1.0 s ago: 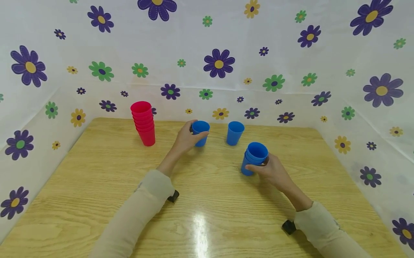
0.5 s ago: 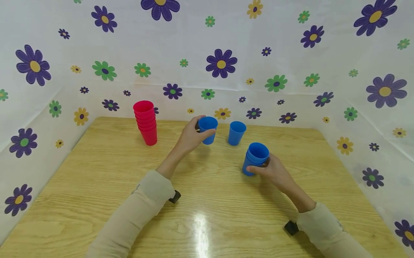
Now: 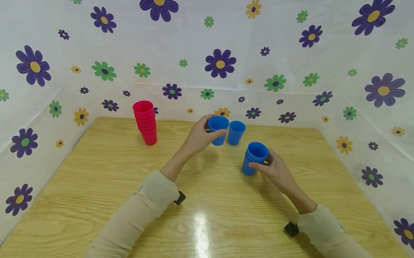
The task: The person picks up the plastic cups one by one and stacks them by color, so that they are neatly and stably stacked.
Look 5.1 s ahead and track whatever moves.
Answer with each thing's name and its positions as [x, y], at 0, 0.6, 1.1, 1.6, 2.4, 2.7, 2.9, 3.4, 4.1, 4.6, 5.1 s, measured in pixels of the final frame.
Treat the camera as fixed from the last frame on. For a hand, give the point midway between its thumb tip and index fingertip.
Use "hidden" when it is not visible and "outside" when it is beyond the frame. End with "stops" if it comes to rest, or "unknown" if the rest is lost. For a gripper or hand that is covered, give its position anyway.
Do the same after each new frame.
blue plastic cup: [219, 130] [243, 131] [260, 133] [264, 137] [259, 150] stops
blue plastic cup: [235, 133] [235, 133] [235, 133] [235, 133] [235, 133] [235, 133] [235, 133] [235, 133] [238, 131] [229, 133] [217, 138]
left hand: [221, 123] [245, 123] [262, 124] [267, 130] [257, 130] [248, 126] [241, 123] [234, 124] [237, 126] [229, 127] [220, 132]

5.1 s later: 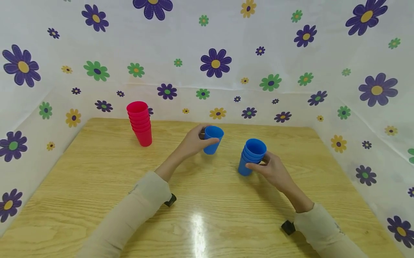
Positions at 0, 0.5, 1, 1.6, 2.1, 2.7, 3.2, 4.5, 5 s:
blue plastic cup: [212, 140] [212, 150] [211, 159] [217, 159] [232, 152] [252, 141] [262, 135] [263, 137] [257, 147]
left hand: [216, 132] [215, 143] [213, 154] [219, 153] [234, 146] [252, 132] [263, 126] [264, 131] [253, 132]

